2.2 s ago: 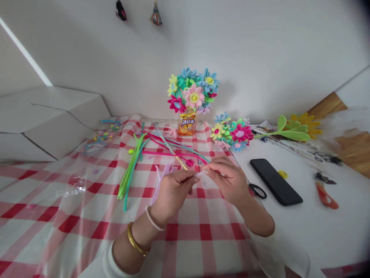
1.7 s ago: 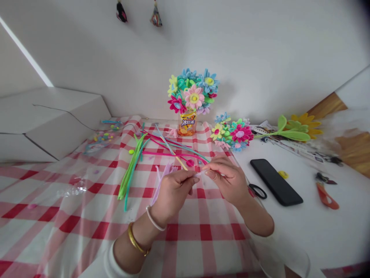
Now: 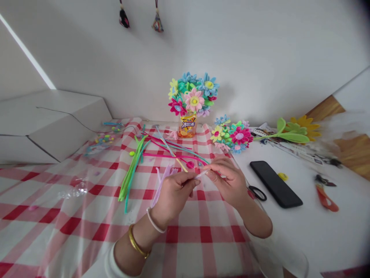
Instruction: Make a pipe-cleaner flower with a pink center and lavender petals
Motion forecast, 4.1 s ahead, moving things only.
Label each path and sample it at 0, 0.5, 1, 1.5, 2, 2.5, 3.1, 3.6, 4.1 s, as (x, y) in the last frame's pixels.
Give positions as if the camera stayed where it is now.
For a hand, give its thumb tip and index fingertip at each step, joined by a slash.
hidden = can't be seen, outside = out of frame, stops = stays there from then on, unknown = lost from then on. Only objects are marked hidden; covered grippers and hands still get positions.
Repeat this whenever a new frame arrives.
left hand: (199, 180)/(200, 182) (198, 180)/(200, 180) (197, 179)/(200, 179) (197, 179)/(201, 178) (196, 179)/(200, 177) (196, 179)/(200, 178) (197, 179)/(201, 178) (199, 179)/(204, 175) (197, 176)/(204, 168)
right hand: (209, 172)/(202, 169) (210, 174)/(203, 168) (210, 176)/(206, 162) (212, 175)/(207, 162) (210, 175)/(206, 166) (209, 175)/(206, 167) (209, 175)/(203, 169) (212, 176)/(207, 164) (198, 181)/(194, 177)

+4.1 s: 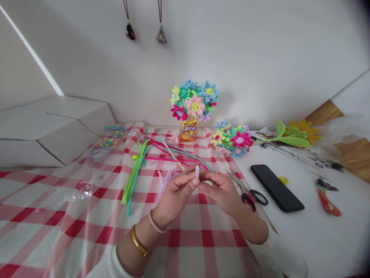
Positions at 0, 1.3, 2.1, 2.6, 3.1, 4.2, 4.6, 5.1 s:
short lavender pipe cleaner: (197, 173) (195, 174) (194, 171) (223, 161) (231, 165) (230, 167) (233, 158) (236, 159)
short lavender pipe cleaner: hidden (181, 183) (181, 183) (176, 170) (177, 170) (177, 171) (176, 176) (163, 174)
left hand: (199, 180)/(206, 172) (187, 171)/(184, 167) (183, 168)/(184, 163) (175, 163)/(176, 163) (176, 164)/(177, 162) (177, 165)/(178, 165) (174, 162)/(171, 179) (164, 157)/(165, 163)
right hand: (200, 184)/(196, 180) (203, 180)/(202, 178) (203, 179)/(201, 177) (229, 167)/(226, 166) (236, 171)/(233, 171) (238, 172)/(235, 172) (239, 156)/(237, 164) (278, 151)/(265, 162)

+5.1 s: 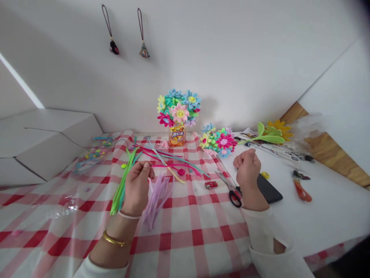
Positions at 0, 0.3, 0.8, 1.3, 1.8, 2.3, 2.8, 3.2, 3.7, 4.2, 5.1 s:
short lavender pipe cleaner: (219, 159) (220, 160) (207, 158) (198, 168) (186, 179) (174, 178) (173, 181) (176, 187) (181, 194) (178, 190) (178, 189)
short lavender pipe cleaner: (151, 180) (150, 183) (158, 190) (158, 187) (161, 188) (163, 186) (166, 190) (165, 199) (174, 198) (175, 196) (173, 194)
left hand: (150, 163)/(153, 168) (143, 163)/(144, 175) (157, 187)/(150, 192) (156, 184)/(153, 187) (163, 185)/(156, 189) (163, 185)/(157, 187) (171, 187)/(169, 189) (174, 190)/(171, 193) (180, 187)/(184, 187) stops
right hand: (252, 149)/(243, 159) (226, 153)/(224, 162) (208, 161)/(213, 174) (199, 168)/(208, 178) (189, 178)/(198, 185) (179, 179)/(176, 177) (179, 178)/(174, 179) (180, 185)/(175, 189) (182, 180)/(181, 182) (184, 176)/(182, 179) (183, 182)/(180, 181)

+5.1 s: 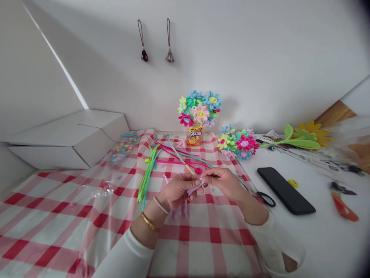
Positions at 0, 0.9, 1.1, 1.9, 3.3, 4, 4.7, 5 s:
short lavender pipe cleaner: (198, 185) (204, 180) (205, 180) (206, 175) (207, 175) (202, 182) (200, 181) (198, 185)
short lavender pipe cleaner: (194, 189) (201, 183) (202, 182) (203, 174) (204, 174) (198, 186) (193, 187) (192, 189)
right hand: (204, 179)/(201, 178) (207, 175)/(205, 175) (210, 173)/(207, 172) (214, 167)/(212, 165) (212, 168)/(211, 167) (207, 174)/(205, 173) (206, 178)/(203, 161) (205, 180)/(201, 163)

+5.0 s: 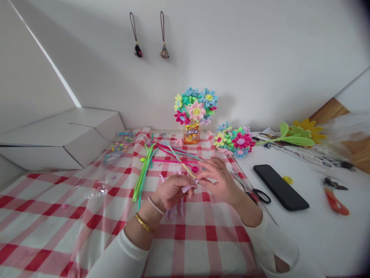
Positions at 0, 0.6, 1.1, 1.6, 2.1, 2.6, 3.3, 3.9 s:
short lavender pipe cleaner: (193, 184) (193, 185) (197, 176) (194, 175) (197, 166) (194, 168) (198, 171) (194, 175)
short lavender pipe cleaner: (187, 188) (187, 189) (190, 184) (193, 179) (195, 175) (197, 176) (196, 183) (194, 179)
left hand: (194, 182)/(196, 186) (194, 185)/(197, 188) (194, 177)/(197, 179) (195, 178)/(198, 182) (196, 175)/(198, 173) (196, 175)/(195, 173) (197, 175)/(196, 178) (195, 173)/(196, 179)
right hand: (200, 179)/(196, 161) (201, 180)/(196, 173) (201, 175)/(200, 164) (200, 176)/(194, 169) (200, 172)/(202, 165) (200, 174)/(204, 166) (198, 178)/(197, 172) (198, 176)/(197, 180)

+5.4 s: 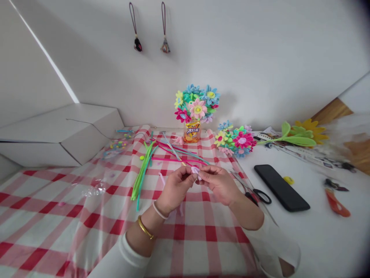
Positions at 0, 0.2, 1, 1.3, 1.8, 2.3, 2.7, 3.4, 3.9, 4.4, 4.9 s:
short lavender pipe cleaner: (196, 172) (195, 176) (193, 175) (194, 175) (193, 180) (194, 182) (193, 182) (196, 177) (199, 178) stops
left hand: (197, 174)/(198, 175) (199, 175)/(198, 177) (195, 171)/(193, 175) (194, 171)/(193, 175) (198, 180)/(197, 182) (196, 180)/(196, 182) (196, 182)/(193, 187) (194, 179)/(198, 182) (197, 180)/(200, 182) (199, 176)/(196, 182) (197, 179)/(198, 179)
right hand: (201, 173)/(199, 172) (199, 176)/(196, 177) (199, 179)/(191, 177) (199, 179)/(192, 177) (200, 182)/(190, 175) (199, 181)/(190, 177) (200, 183)/(197, 187) (199, 179)/(198, 184) (201, 178)/(207, 187) (201, 179)/(201, 186) (202, 174)/(205, 184)

